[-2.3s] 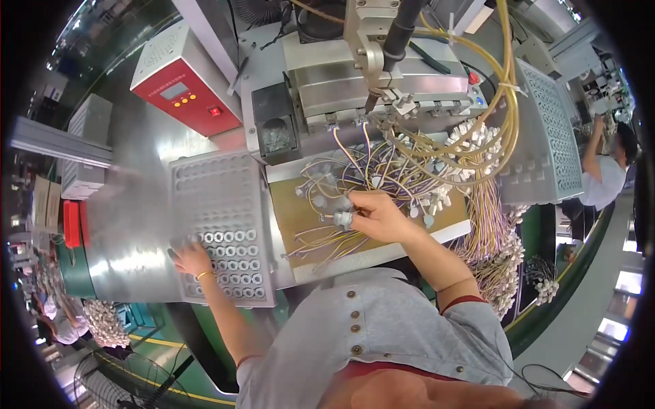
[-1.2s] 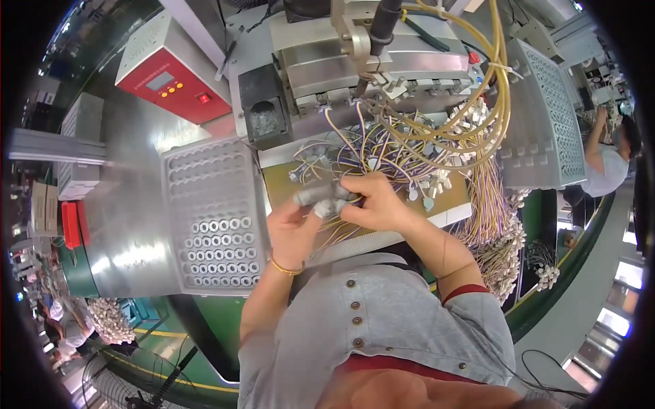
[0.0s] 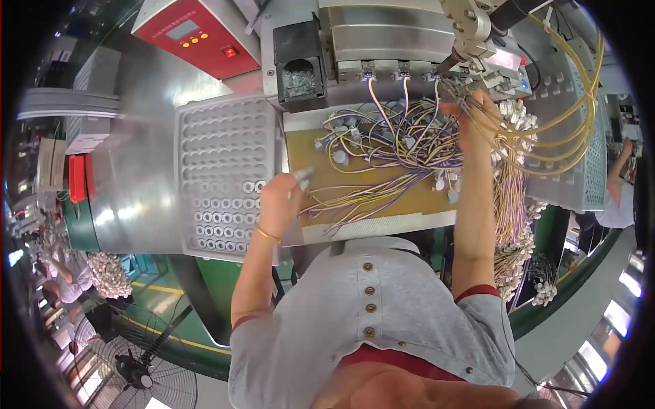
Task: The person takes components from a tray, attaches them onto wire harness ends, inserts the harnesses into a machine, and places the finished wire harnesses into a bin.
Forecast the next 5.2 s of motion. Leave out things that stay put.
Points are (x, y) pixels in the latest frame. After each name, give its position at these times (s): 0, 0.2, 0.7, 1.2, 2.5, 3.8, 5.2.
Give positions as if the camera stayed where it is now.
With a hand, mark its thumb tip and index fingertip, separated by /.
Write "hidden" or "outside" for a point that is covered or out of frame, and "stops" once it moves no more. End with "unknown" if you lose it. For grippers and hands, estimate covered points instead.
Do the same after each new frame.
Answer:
purple and yellow wire harness: hidden (370, 186) (365, 191) (428, 192) (442, 190) (434, 118) (434, 118)
purple and yellow wire harness: hidden hidden hidden hidden hidden (370, 175) (424, 175)
small round metal component: hidden hidden hidden (195, 189) (363, 175) hidden hidden
left hand: (301, 185)/(307, 170) (302, 197)/(313, 183) (300, 189)/(301, 177) (203, 186)/(192, 181) (352, 174)/(358, 158) (309, 195)/(312, 180) (329, 187)/(326, 163)
right hand: (474, 87)/(464, 90) (475, 126)/(475, 120) (343, 203)/(349, 200) (354, 194)/(351, 183) (374, 186)/(373, 175) (390, 180)/(390, 165) (365, 179)/(368, 178)

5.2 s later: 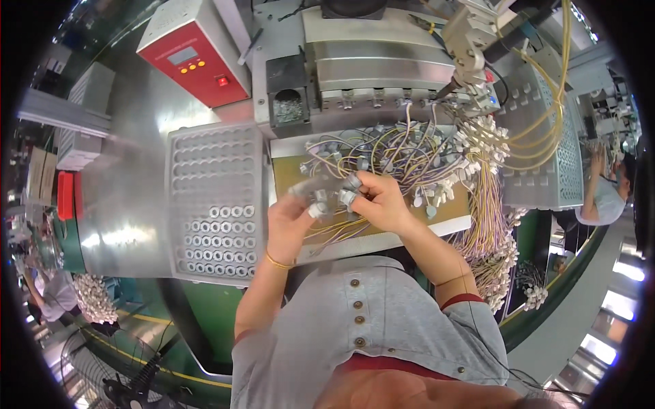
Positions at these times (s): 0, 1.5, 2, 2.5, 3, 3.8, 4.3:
purple and yellow wire harness: (401, 189) (417, 198) (419, 198) hidden hidden hidden hidden
purple and yellow wire harness: hidden hidden hidden (399, 195) (412, 191) (434, 199) (436, 200)
small round metal component: (320, 195) (357, 201) (357, 200) hidden hidden hidden hidden
left hand: (316, 205)/(312, 183) (351, 217)/(351, 188) (353, 214)/(351, 184) (348, 209)/(349, 196) (353, 206)/(358, 195) (368, 203)/(371, 183) (377, 214)/(376, 185)
right hand: (348, 196)/(351, 195) (370, 204)/(385, 201) (372, 203)/(383, 201) (417, 180)/(418, 170) (493, 108)/(498, 99) (395, 204)/(412, 201) (398, 203)/(409, 199)

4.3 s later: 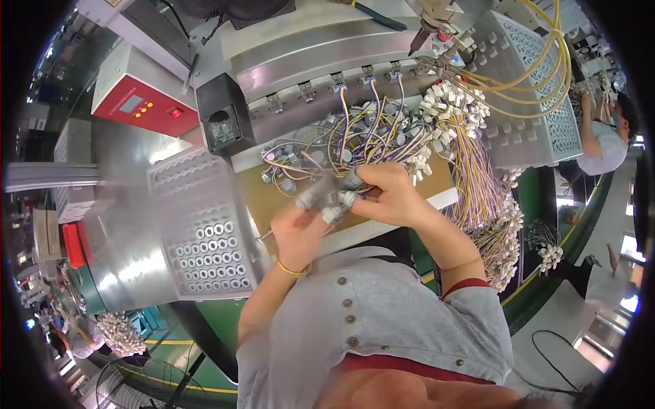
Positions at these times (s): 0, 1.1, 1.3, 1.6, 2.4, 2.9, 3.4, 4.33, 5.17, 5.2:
purple and yellow wire harness: (394, 184) (424, 134) (434, 130) (427, 130) hidden hidden hidden hidden hidden hidden
purple and yellow wire harness: hidden hidden hidden hidden (324, 198) (334, 181) (332, 193) (334, 185) (332, 175) (337, 170)
small round metal component: (336, 197) (436, 81) (442, 82) (435, 82) hidden hidden hidden hidden hidden hidden
small round metal component: hidden hidden hidden hidden hidden (195, 235) (247, 212) (264, 210) (273, 183) (278, 166)
left hand: (332, 211)/(325, 182) (345, 196)/(348, 174) (274, 179)/(271, 162) (266, 177)/(264, 161) (253, 231)/(251, 218) (207, 237)/(195, 235) (258, 216)/(245, 199) (271, 221)/(259, 195) (260, 203)/(269, 187) (273, 204)/(278, 189)
right hand: (352, 196)/(363, 190) (437, 87)/(437, 92) (441, 88)/(437, 90) (436, 86)/(431, 83) (288, 219)/(283, 209) (288, 192)/(280, 190) (280, 212)/(286, 207) (284, 210)/(300, 198) (283, 187)/(276, 184) (289, 172)/(283, 170)

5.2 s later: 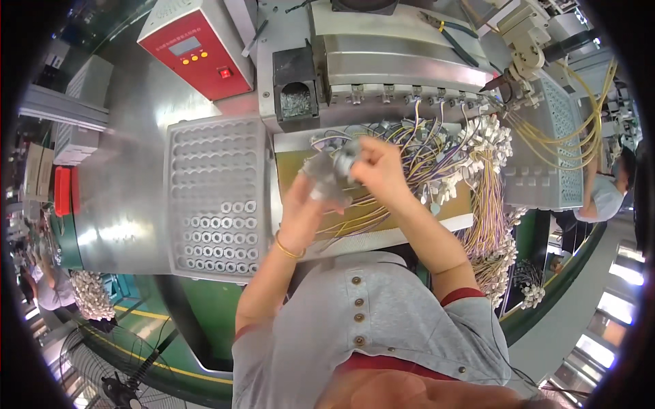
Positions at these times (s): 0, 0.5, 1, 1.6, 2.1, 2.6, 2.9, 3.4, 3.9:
purple and yellow wire harness: (394, 174) (380, 159) (375, 154) (370, 146) stops
purple and yellow wire harness: hidden (374, 198) (362, 193) (369, 198) (392, 192) (389, 198) (388, 199) (394, 194) (400, 157)
small round metal component: (347, 155) (361, 106) (362, 102) stops
small round metal component: hidden hidden hidden hidden (216, 207) (311, 204) (323, 208) (338, 195) (396, 110)
left hand: (323, 191)/(330, 177) (328, 212)/(333, 200) (301, 201)/(307, 192) (286, 205)/(288, 191) (230, 205)/(216, 196) (313, 214)/(306, 185) (320, 219)/(314, 190) (324, 200)/(326, 183) (315, 211)/(320, 202)
right hand: (350, 163)/(345, 160) (368, 109)/(359, 113) (370, 100)/(361, 111) (324, 206)/(321, 198) (337, 197)/(336, 193) (333, 207)/(344, 202) (337, 213)/(348, 205) (341, 198)/(337, 192) (401, 116)/(395, 118)

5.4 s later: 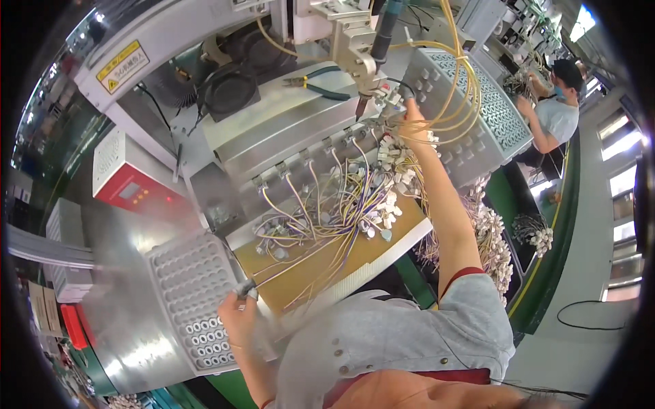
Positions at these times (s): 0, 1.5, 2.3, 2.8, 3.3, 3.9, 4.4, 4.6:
purple and yellow wire harness: (312, 252) (313, 245) (320, 243) (320, 243) (323, 238) (339, 209) (320, 204) (321, 194)
purple and yellow wire harness: hidden hidden hidden hidden hidden (293, 256) (306, 253) (311, 253)
small round metal component: hidden (217, 290) (268, 271) (271, 272) (275, 258) (328, 162) (313, 161) (309, 161)
left hand: (251, 294)/(248, 283) (226, 296)/(219, 287) (280, 282)/(264, 260) (282, 282)/(266, 262) (268, 270)/(270, 252) (245, 281)/(238, 267) (257, 286)/(253, 274) (268, 290)/(261, 280)
right hand: (397, 115)/(405, 107) (276, 260)/(277, 258) (286, 267)/(290, 261) (289, 267)/(297, 260) (285, 263)/(284, 260) (338, 163)/(334, 163) (321, 161)/(314, 163) (331, 174)/(329, 177)

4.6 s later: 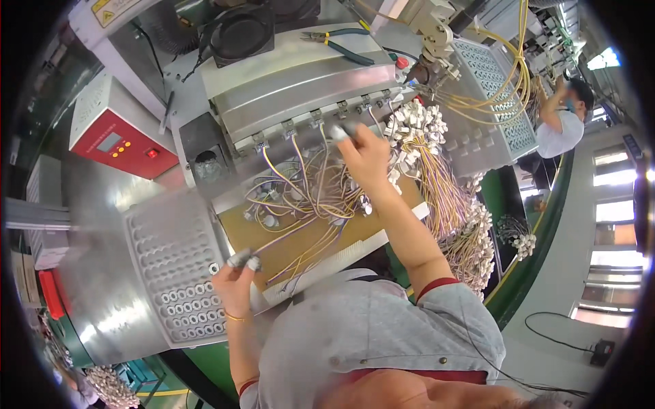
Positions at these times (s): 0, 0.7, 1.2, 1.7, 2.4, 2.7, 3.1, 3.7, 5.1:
purple and yellow wire harness: (302, 225) (345, 207) (334, 215) (340, 216) (345, 217) (357, 201) (364, 172) (360, 170) hidden
small round metal component: hidden (170, 296) (222, 257) (281, 242) (291, 231) (313, 209) (364, 130) (353, 120) hidden
left hand: (252, 261)/(245, 250) (178, 289)/(168, 289) (222, 262)/(213, 247) (282, 253)/(270, 228) (283, 237)/(283, 222) (305, 217)/(306, 196) (320, 223)/(315, 202) (323, 235)/(321, 230) (264, 271)/(267, 262)
right hand: (339, 142)/(335, 144) (312, 234)/(308, 230) (285, 234)/(286, 230) (294, 238)/(306, 232) (302, 238)/(307, 234) (317, 209)/(310, 197) (361, 126)/(360, 131) (354, 117)/(347, 127) (300, 260)/(296, 251)

